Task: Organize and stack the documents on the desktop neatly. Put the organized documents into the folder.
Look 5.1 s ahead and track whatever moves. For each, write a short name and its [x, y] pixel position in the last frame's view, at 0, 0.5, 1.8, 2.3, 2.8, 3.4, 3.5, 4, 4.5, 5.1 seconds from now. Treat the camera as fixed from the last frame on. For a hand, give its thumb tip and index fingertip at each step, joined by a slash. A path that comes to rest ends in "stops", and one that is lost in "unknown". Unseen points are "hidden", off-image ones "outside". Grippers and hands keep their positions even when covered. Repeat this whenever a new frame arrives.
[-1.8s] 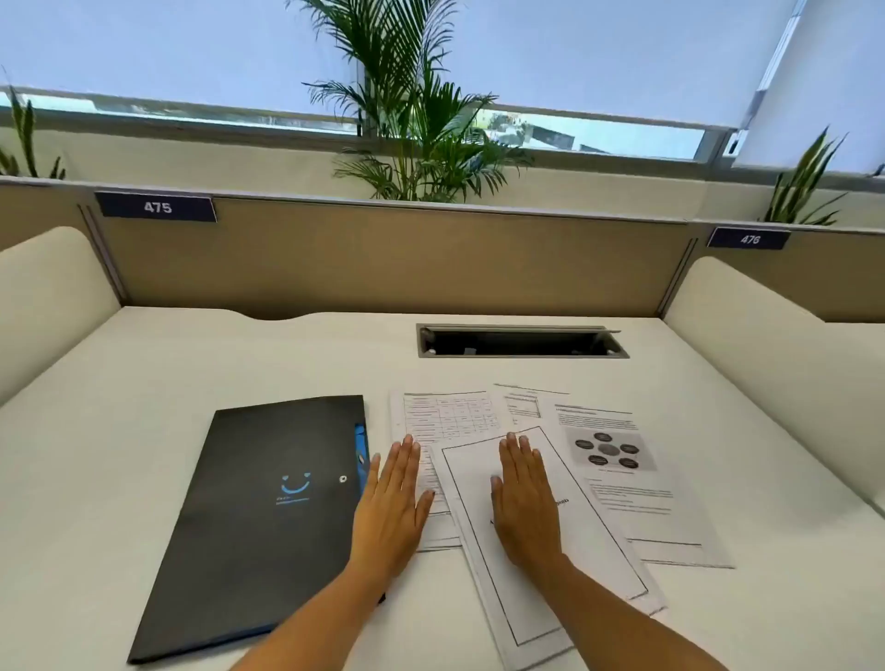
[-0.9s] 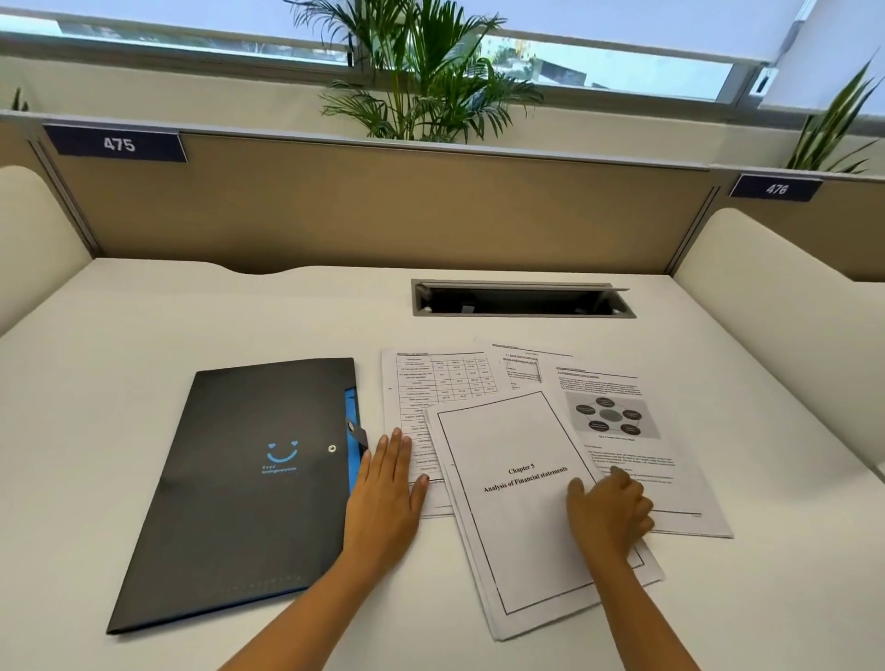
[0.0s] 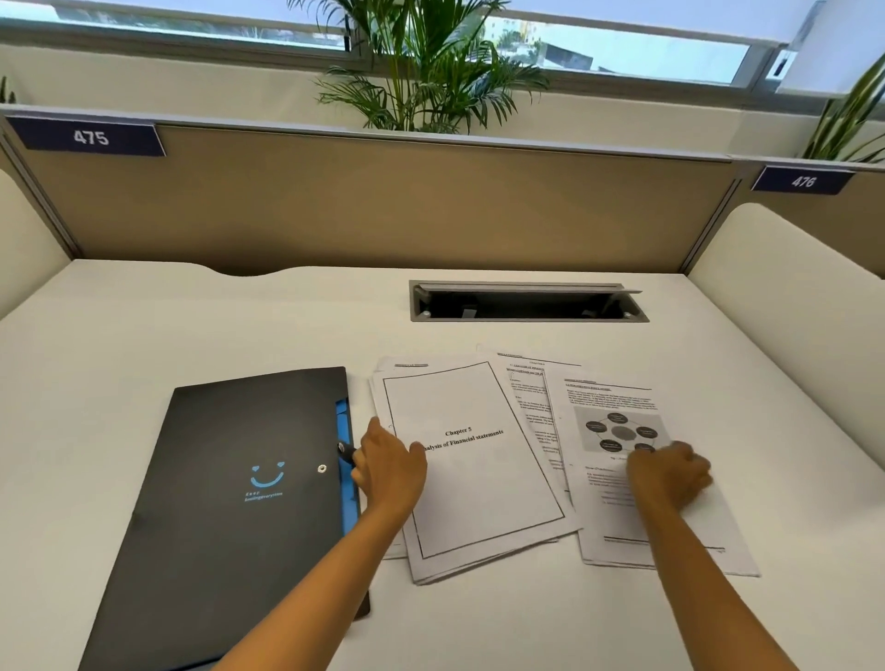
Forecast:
stack of white printed documents: [484, 463] [494, 460] [531, 438] [506, 445] [501, 332] [489, 370] [490, 372] [494, 377] [469, 390] [460, 411]
left hand: [413, 443]/[372, 419] [419, 430]/[383, 407] [468, 402]/[453, 393] [459, 428]/[439, 414] [413, 344]/[405, 342] [396, 366]/[406, 362] [399, 386]/[413, 378] [402, 425]/[412, 412] [378, 428]/[396, 429] [313, 489]/[310, 473]
right hand: [643, 456]/[679, 455] [621, 446]/[657, 450] [591, 423]/[601, 439] [561, 435]/[566, 443] [585, 365]/[572, 365] [574, 396]/[558, 392] [564, 417]/[548, 414] [549, 449]/[539, 447] [543, 446]/[532, 431] [527, 473]/[522, 449]

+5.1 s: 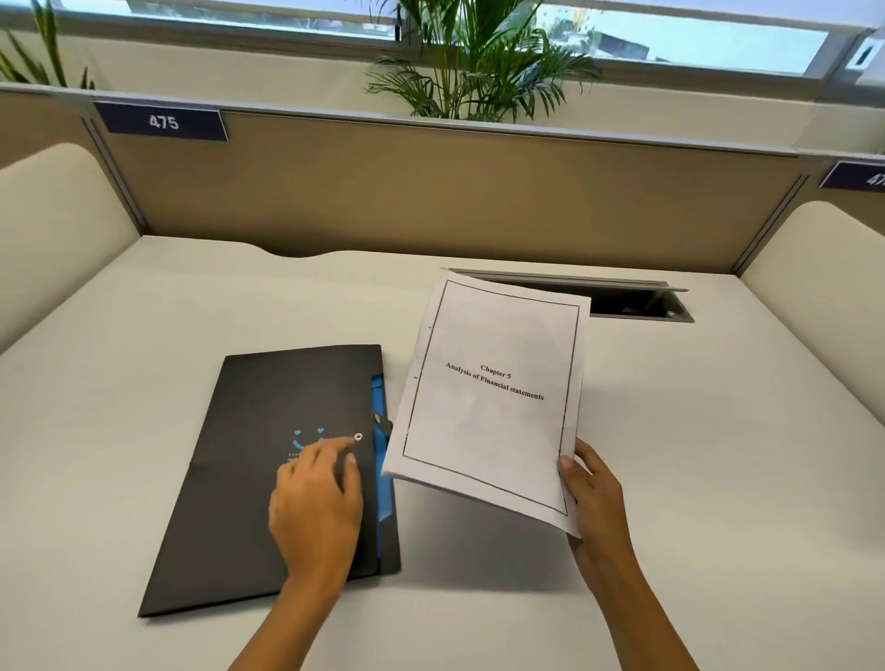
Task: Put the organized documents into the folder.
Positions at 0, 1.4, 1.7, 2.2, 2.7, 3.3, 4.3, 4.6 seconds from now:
stack of white printed documents: [494, 393] [461, 362] [438, 362] [455, 351] [448, 347] [395, 422] [369, 424] hidden
black folder with blue smiley: [281, 468] [239, 459] [243, 454] [247, 452] [247, 451] [250, 450] [261, 461] [266, 459]
left hand: [350, 455]/[348, 440] [241, 434]/[257, 432] [244, 433]/[250, 417] [247, 426]/[248, 405] [249, 425]/[249, 407] [257, 432]/[262, 414] [275, 439]/[275, 414] [275, 437]/[283, 414]
right hand: [557, 459]/[553, 436] [538, 420]/[533, 394] [522, 425]/[519, 396] [536, 416]/[535, 386] [531, 417]/[528, 386] [463, 454]/[467, 417] [371, 442]/[374, 415] [344, 457]/[335, 435]

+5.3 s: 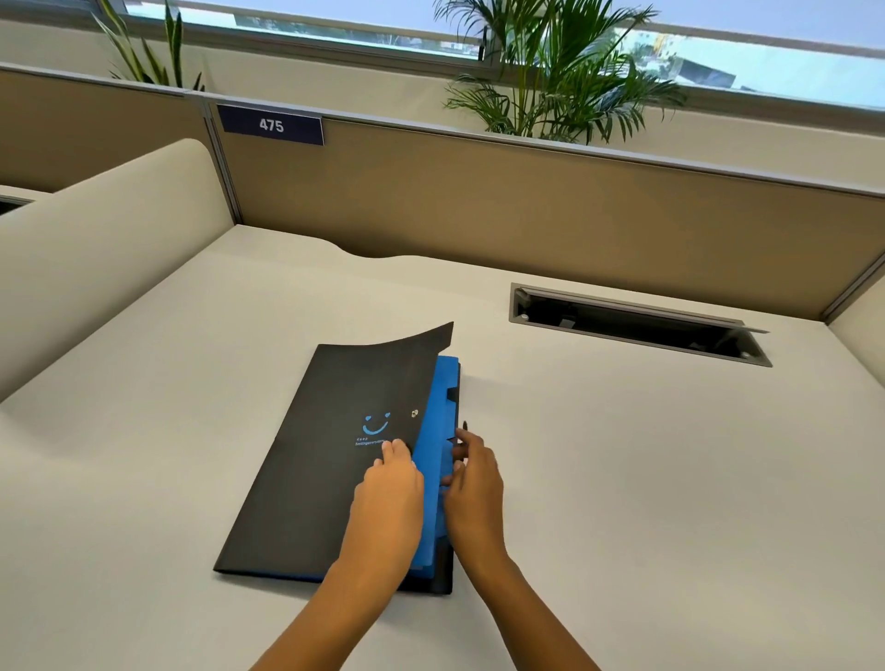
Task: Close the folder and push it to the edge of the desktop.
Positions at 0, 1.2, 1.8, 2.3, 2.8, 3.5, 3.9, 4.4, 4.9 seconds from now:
black folder with blue smiley: [348, 457] [359, 458] [359, 458] [358, 459] [362, 460] [373, 453] [416, 332] [455, 305] [457, 315]
left hand: [404, 467]/[393, 439] [430, 497]/[396, 449] [428, 501]/[396, 455] [422, 492]/[398, 446] [299, 472]/[273, 450] [284, 455]/[273, 445] [336, 330]/[327, 320] [393, 305]/[386, 299] [399, 308]/[387, 299]
right hand: [456, 465]/[458, 427] [441, 463]/[438, 442] [427, 513]/[431, 467] [441, 454]/[436, 430] [463, 486]/[469, 472] [466, 485]/[463, 468] [495, 371]/[494, 358] [514, 336]/[515, 332] [511, 339]/[518, 335]

